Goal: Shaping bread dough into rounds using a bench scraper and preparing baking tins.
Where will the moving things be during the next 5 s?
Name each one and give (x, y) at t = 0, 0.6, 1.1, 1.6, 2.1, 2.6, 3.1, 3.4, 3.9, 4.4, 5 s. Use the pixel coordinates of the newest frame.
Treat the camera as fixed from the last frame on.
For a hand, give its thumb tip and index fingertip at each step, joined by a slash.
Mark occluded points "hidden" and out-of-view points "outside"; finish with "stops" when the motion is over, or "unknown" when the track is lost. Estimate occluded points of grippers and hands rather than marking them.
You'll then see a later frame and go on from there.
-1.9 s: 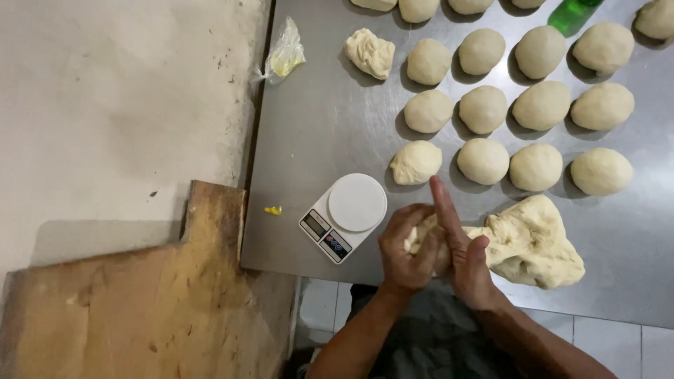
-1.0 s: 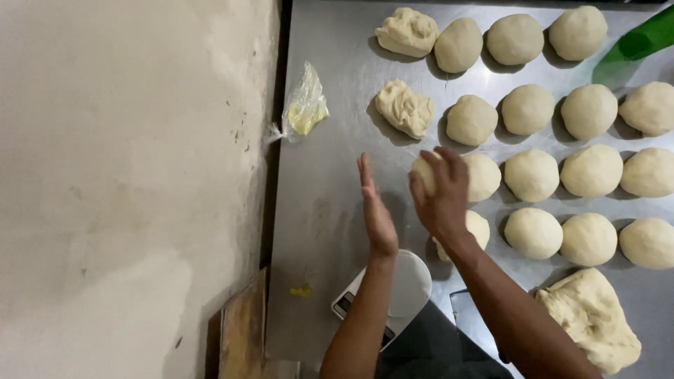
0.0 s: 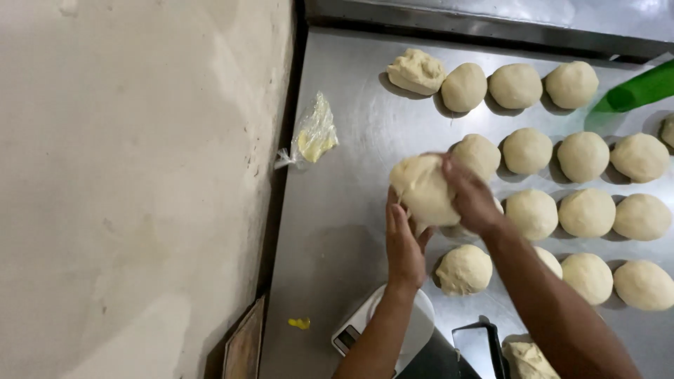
dough ball: (424, 189) (520, 330) outside outside outside outside (497, 306) (488, 205) (404, 158) stops
dough ball: (416, 72) (416, 72) (416, 72) (416, 72) (416, 72) (416, 72) (416, 72) (416, 72) (412, 68) (415, 29) (445, 303)
left hand: (391, 205)/(394, 189) (517, 338)/(480, 312) (504, 367)/(482, 344) outside outside outside/(526, 354) (490, 296)/(501, 275) (468, 193)/(451, 144) (373, 210)/(365, 195) (359, 229)/(350, 214) (407, 286)/(408, 282)
right hand: (447, 162)/(430, 156) (521, 296)/(497, 284) outside/(588, 361) outside outside outside/(557, 319) (534, 322)/(506, 258) (487, 197)/(497, 173) (399, 109)/(406, 63) (429, 0)/outside (438, 303)/(442, 272)

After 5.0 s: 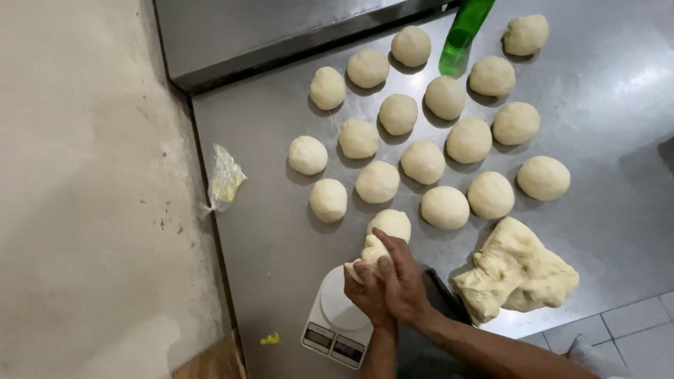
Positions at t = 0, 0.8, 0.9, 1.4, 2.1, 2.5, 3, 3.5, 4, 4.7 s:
dough ball: (369, 259) (529, 352) (563, 371) outside outside outside (413, 318) (338, 191) (295, 122) hidden
left hand: (359, 263)/(368, 262) (468, 304)/(458, 294) (482, 331)/(428, 288) outside/(446, 345) (508, 377)/(478, 335) (487, 354)/(440, 315) (423, 313)/(400, 291) (300, 224)/(273, 185) (336, 294)/(329, 284) (435, 325)/(413, 297)
right hand: (372, 263)/(373, 237) (473, 291)/(467, 294) (493, 310)/(492, 313) outside/(539, 304) (520, 338)/(495, 343) outside/(436, 300) (446, 323)/(417, 288) (355, 172)/(349, 156) (291, 127)/(289, 101) (443, 289)/(449, 276)

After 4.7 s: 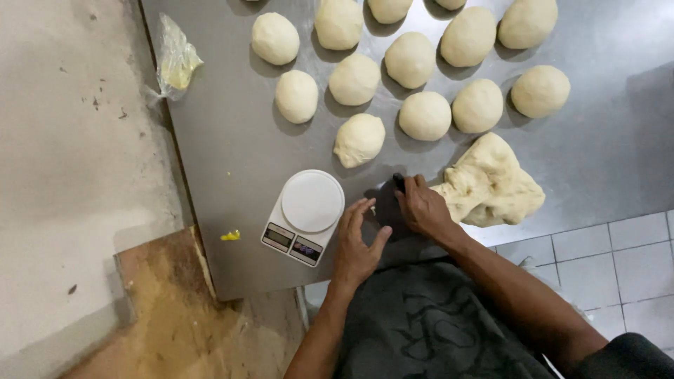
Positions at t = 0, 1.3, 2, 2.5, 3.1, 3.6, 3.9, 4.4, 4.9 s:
dough ball: hidden (409, 210) (290, 190) stops
black-handled bench scraper: (400, 195) (463, 182) (483, 173) (506, 169) (457, 175) (441, 173) (445, 174) (460, 172) (464, 180)
left hand: (387, 226)/(370, 199) (415, 228)/(400, 187) (447, 215)/(435, 197) (454, 187)/(446, 176) (441, 188)/(431, 178) (433, 187)/(430, 177) (328, 190)/(321, 185) (441, 194)/(434, 180) (436, 178)/(430, 172)
right hand: (400, 194)/(409, 182) (461, 179)/(477, 156) (478, 161)/(480, 145) (494, 164)/(507, 137) (456, 174)/(460, 138) (443, 176)/(447, 146) (443, 174)/(452, 141) (451, 164)/(460, 142) (457, 177)/(467, 141)

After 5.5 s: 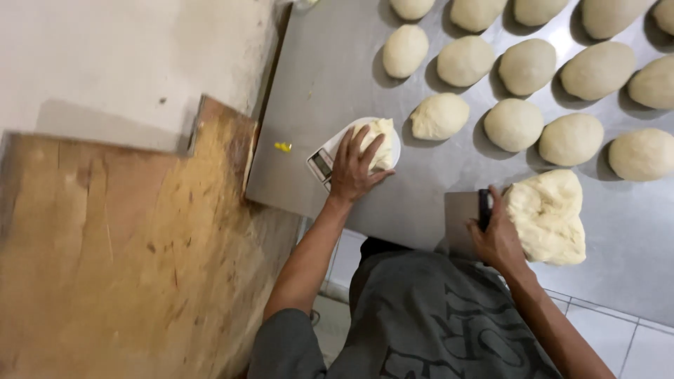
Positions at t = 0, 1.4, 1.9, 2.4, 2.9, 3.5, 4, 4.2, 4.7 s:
dough ball: (376, 143) (459, 192) (508, 215) (485, 196) (492, 246) (501, 239) (484, 233) (485, 230) (494, 228)
black-handled bench scraper: (467, 219) (495, 215) stops
left hand: (389, 172)/(380, 134) (439, 166)/(451, 173) (488, 213)/(484, 192) (467, 187)/(460, 179) (479, 248)/(485, 205) (508, 302)/(447, 168) (488, 234)/(500, 208) (522, 265)/(500, 200) (522, 239)/(515, 184)
right hand: (470, 223)/(495, 186) (499, 205)/(552, 186) (537, 196)/(521, 198) (533, 222)/(558, 187) (524, 243)/(516, 237) (541, 234)/(527, 208) (506, 214)/(500, 203) (502, 209)/(490, 195) (516, 218)/(500, 189)

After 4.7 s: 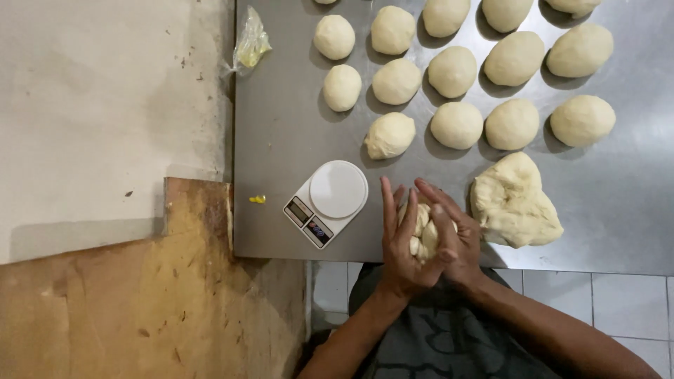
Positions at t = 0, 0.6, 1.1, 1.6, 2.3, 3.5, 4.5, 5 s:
dough ball: (424, 232) (383, 219) (365, 188) (351, 165) (324, 149) stops
rough dough piece: hidden hidden hidden hidden hidden hidden (404, 227) (338, 200)
large dough mass: (514, 202) (514, 202) (514, 202) (514, 202) (514, 202) (491, 241) (511, 213) (511, 213)
black-handled bench scraper: (441, 210) (441, 210) (441, 210) (441, 210) (441, 210) (592, 305) (457, 225) (470, 219)
left hand: (443, 237)/(415, 190) (376, 201)/(384, 188) (355, 183)/(356, 162) (330, 146)/(338, 132) (354, 229)/(319, 196) (461, 250)/(474, 223) (411, 242)/(405, 214) (361, 219)/(355, 188)
right hand: (437, 217)/(421, 192) (405, 244)/(382, 165) (383, 178)/(372, 156) (355, 160)/(354, 140) (388, 187)/(397, 161) (597, 302)/(576, 278) (458, 227)/(475, 207) (471, 219)/(486, 204)

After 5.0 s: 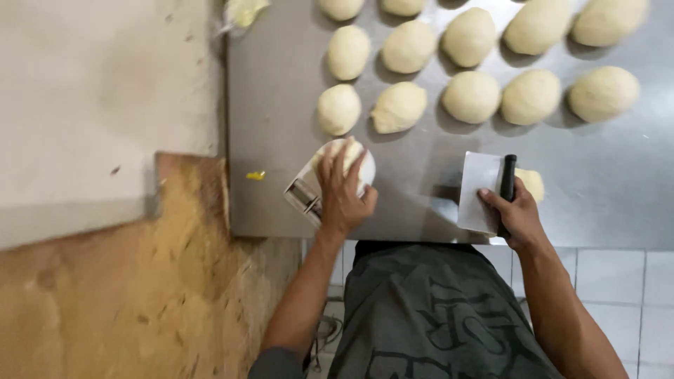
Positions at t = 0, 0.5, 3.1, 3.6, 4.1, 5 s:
rough dough piece: (345, 163) (322, 159) stops
large dough mass: (531, 185) (499, 192) hidden (481, 201) stops
black-handled bench scraper: (485, 193) (592, 190) (562, 219) (562, 219) (576, 194) (512, 192)
left hand: (370, 185)/(367, 151) (491, 235)/(471, 182) unknown
right hand: (484, 193)/(500, 178) (589, 181)/(605, 182) outside outside (578, 205)/(600, 202) (511, 196)/(526, 184)

